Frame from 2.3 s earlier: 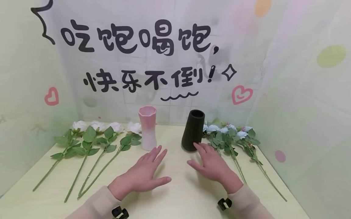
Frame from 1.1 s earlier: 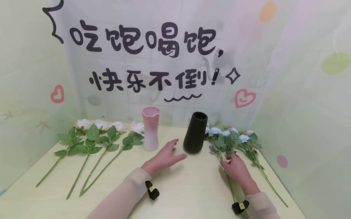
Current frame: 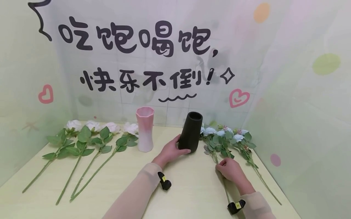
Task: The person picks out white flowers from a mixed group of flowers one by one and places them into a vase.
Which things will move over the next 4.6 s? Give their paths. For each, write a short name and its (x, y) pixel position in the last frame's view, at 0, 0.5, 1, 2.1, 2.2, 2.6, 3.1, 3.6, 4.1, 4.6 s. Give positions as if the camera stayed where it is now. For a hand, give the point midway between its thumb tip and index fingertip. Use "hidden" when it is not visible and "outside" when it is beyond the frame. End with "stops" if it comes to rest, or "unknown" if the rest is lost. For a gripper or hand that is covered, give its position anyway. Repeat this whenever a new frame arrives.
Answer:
light blue artificial flower stem: (213, 150) (212, 150) (213, 150) (215, 141) (216, 139) (216, 136) (217, 134) (217, 132) (218, 130) (221, 126)
right hand: (214, 167) (213, 167) (211, 164) (211, 155) (211, 154) (212, 152) (212, 150) (212, 150) (213, 149) (215, 145)

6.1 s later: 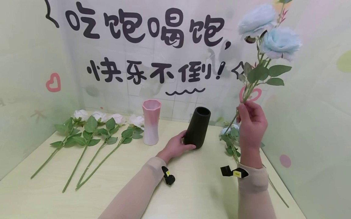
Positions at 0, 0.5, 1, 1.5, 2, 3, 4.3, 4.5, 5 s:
light blue artificial flower stem: (257, 76) (267, 73) (274, 94) (262, 95) (231, 99) (212, 101) (209, 104) (209, 104) (206, 104)
right hand: (236, 104) (235, 101) (237, 100) (224, 102) (209, 107) (200, 113) stops

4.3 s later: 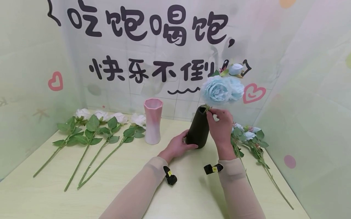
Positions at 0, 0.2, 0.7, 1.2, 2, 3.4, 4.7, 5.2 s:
right hand: (203, 112) (204, 111) (204, 111) (199, 111) (199, 111) (223, 111) (226, 143) unknown

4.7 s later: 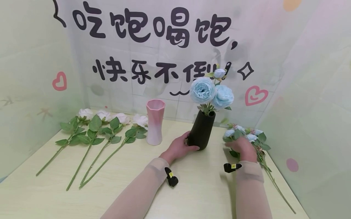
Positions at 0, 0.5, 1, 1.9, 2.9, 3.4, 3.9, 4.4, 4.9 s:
light blue artificial flower stem: (235, 149) (235, 149) (234, 148) (238, 126) (251, 108) (262, 102) (276, 100) (288, 100) (293, 105)

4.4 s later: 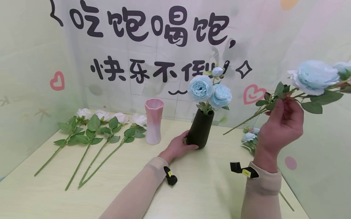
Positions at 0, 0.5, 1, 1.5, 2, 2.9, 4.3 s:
light blue artificial flower stem: (285, 97) (290, 102) (277, 100) (259, 99) (247, 99) (224, 103) (215, 105)
right hand: (276, 97) (286, 101) (271, 99) (251, 98) (242, 100) (212, 108) (200, 115)

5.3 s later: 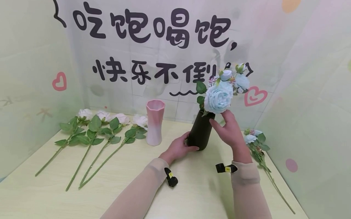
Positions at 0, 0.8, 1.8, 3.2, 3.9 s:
right hand: (207, 113) (228, 111) (255, 124) (250, 148) (263, 152)

